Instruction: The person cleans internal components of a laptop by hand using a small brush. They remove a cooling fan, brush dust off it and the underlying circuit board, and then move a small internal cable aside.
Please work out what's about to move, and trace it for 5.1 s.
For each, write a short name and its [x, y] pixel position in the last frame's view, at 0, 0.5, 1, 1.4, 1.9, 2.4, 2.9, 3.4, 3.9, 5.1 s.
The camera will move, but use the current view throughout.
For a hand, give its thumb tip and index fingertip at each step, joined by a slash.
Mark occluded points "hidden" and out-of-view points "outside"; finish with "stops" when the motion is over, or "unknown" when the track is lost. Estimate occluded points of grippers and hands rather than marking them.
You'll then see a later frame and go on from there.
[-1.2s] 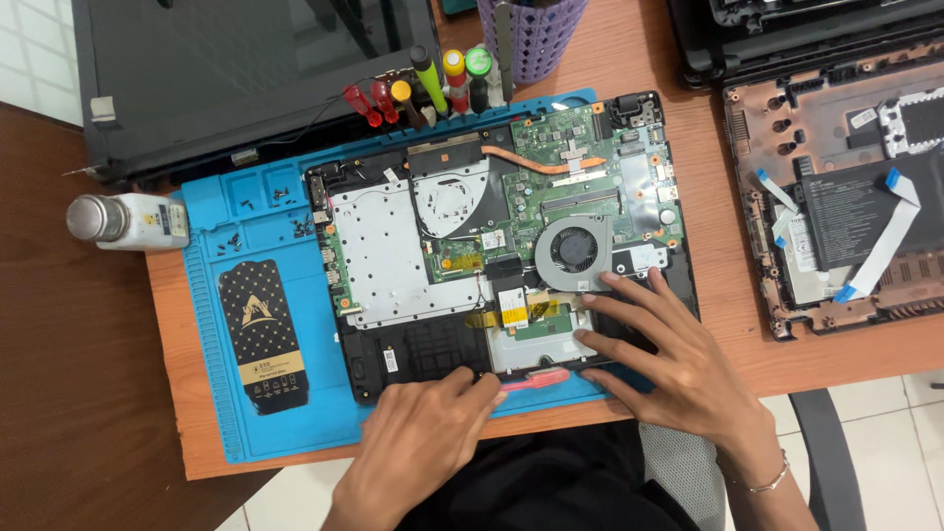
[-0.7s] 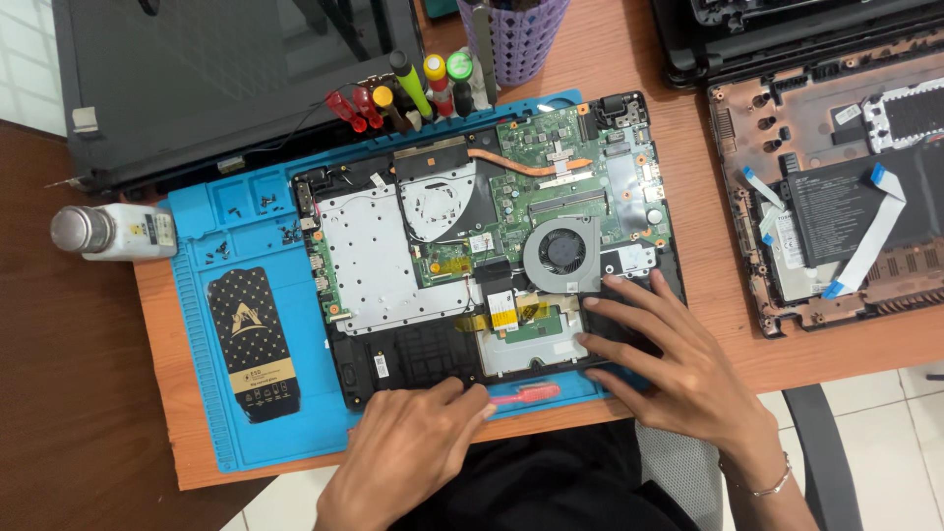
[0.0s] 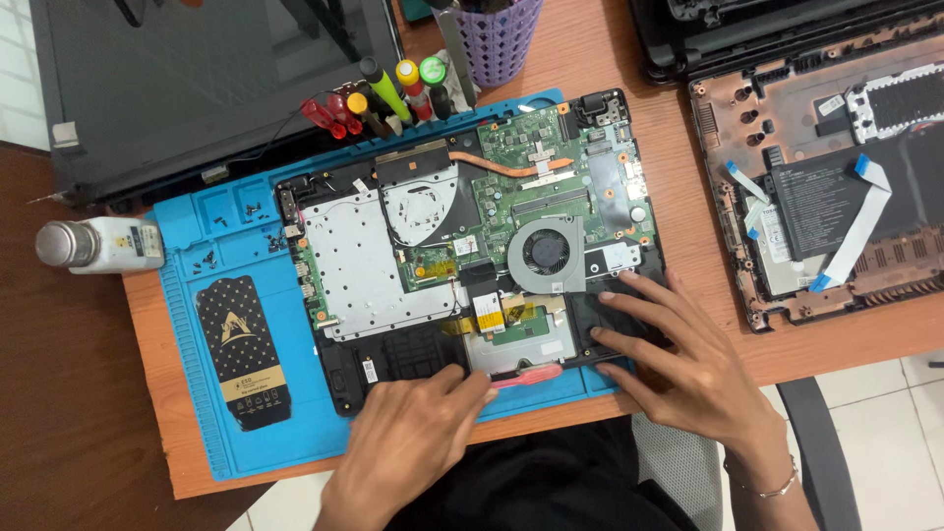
small pink brush: [524, 378] [542, 383] [554, 381] [550, 350] [550, 362] [545, 329] [549, 332] [548, 328] [560, 320] [583, 303]
left hand: [486, 401]/[462, 402] [506, 402]/[485, 401] [514, 398]/[501, 390] [513, 368]/[493, 371] [513, 378]/[486, 382] [500, 347]/[484, 350] [508, 356]/[489, 356] [512, 350]/[489, 351] [522, 346]/[505, 343] [544, 325]/[530, 314]
right hand: [601, 374]/[596, 342] [609, 371]/[606, 340] [615, 367]/[613, 336] [617, 367]/[615, 336] [616, 366]/[614, 337] [615, 364]/[613, 336] [617, 365]/[615, 334] [617, 364]/[615, 333] [627, 363]/[627, 327] [637, 366]/[642, 332]

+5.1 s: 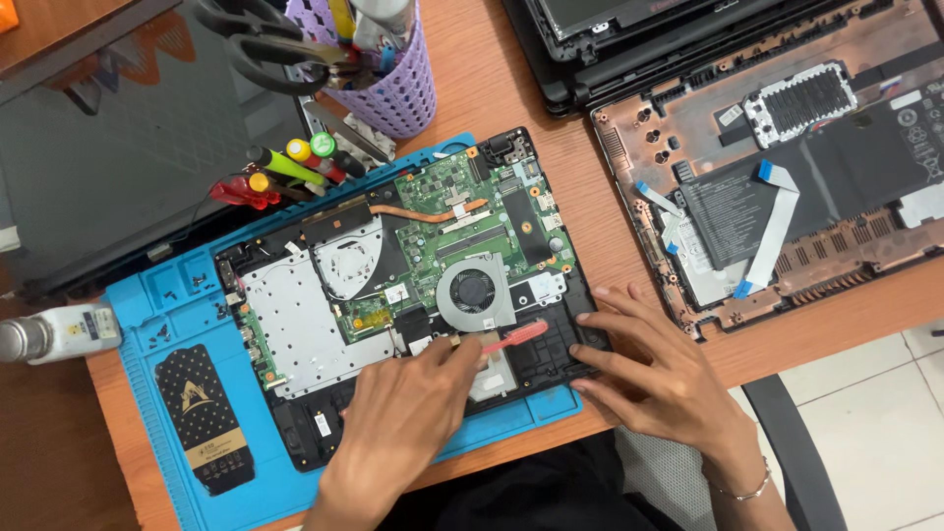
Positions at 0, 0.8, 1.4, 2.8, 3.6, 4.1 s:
small pink brush: [512, 339] [537, 342] [549, 372] [526, 376] [534, 398] [542, 395]
left hand: [475, 366]/[464, 356] [500, 365]/[480, 362] [508, 394]/[490, 392] [485, 398]/[467, 397] [472, 425]/[477, 410] [476, 435]/[490, 407]
right hand: [577, 393]/[577, 360] [594, 378]/[598, 335] [595, 380]/[598, 338] [590, 375]/[593, 333] [607, 369]/[595, 337] [605, 370]/[591, 337]

